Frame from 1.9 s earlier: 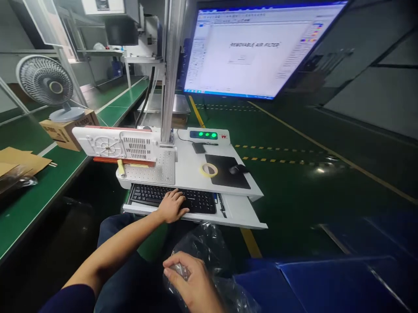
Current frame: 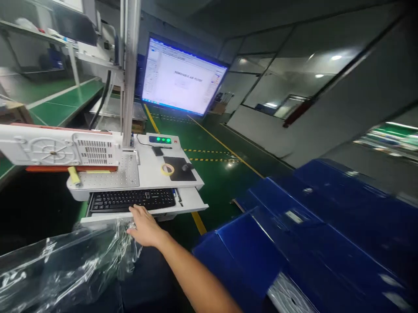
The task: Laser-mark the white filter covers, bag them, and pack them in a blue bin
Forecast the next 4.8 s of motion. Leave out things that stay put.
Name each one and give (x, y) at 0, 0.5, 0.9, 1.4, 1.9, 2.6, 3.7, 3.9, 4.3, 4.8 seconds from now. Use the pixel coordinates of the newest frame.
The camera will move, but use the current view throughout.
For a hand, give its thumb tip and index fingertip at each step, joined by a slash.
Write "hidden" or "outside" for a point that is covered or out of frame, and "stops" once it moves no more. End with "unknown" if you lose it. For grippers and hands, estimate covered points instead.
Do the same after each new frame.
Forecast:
white plastic filter cover: (67, 148) (67, 148) (67, 148) (67, 148) (67, 148) (67, 148) (79, 149) stops
clear plastic bag: (72, 265) (73, 275) (111, 272) (123, 273) (131, 271) (116, 264) (127, 205) stops
right hand: (125, 231)/(126, 208) (99, 267)/(97, 259) (114, 260)/(117, 256) (128, 260)/(131, 247) (140, 232)/(138, 230) (135, 235)/(129, 237) (120, 161)/(124, 164) stops

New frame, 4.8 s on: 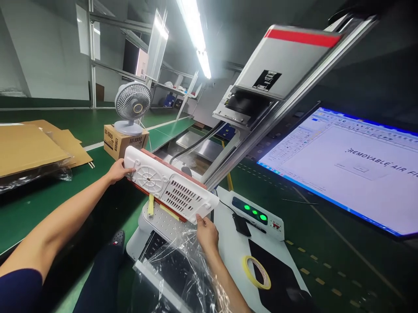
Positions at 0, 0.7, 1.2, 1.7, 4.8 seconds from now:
white plastic filter cover: (167, 183) (149, 247) outside outside outside
clear plastic bag: (180, 276) (180, 276) (180, 276) outside (98, 240)
left hand: (136, 170)/(129, 165) (81, 220)/(74, 198) outside unknown

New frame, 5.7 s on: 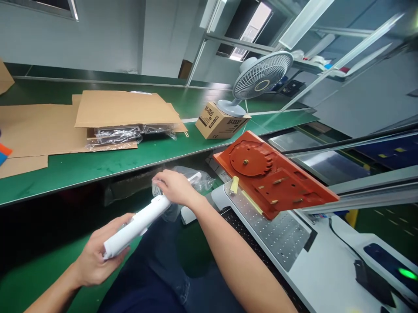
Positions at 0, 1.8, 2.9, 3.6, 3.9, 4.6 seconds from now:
white plastic filter cover: (155, 209) (142, 132) (111, 107) hidden hidden hidden
clear plastic bag: (183, 184) (153, 145) (113, 117) hidden hidden hidden
left hand: (125, 245)/(131, 219) (116, 161)/(124, 160) (172, 201)/(170, 203) outside unknown
right hand: (157, 181)/(154, 184) (123, 232)/(105, 230) (215, 271)/(206, 267) unknown

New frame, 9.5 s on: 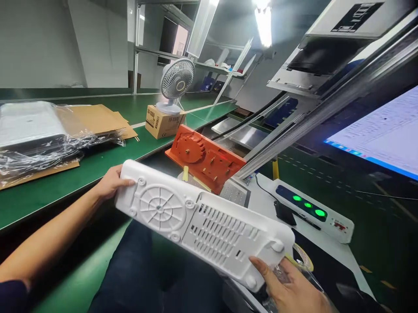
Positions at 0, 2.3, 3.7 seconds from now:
white plastic filter cover: (199, 224) (208, 160) (209, 161)
clear plastic bag: hidden (253, 225) (246, 231)
left hand: (138, 182)/(137, 172) (178, 137)/(174, 130) (186, 146)/(191, 132)

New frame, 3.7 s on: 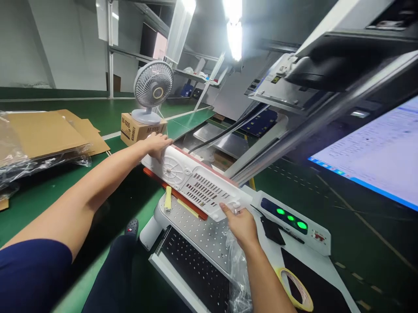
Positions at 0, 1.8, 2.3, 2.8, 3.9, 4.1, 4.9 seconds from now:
clear plastic bag: (239, 274) hidden outside outside outside outside outside
left hand: (166, 164)/(171, 146) outside outside unknown

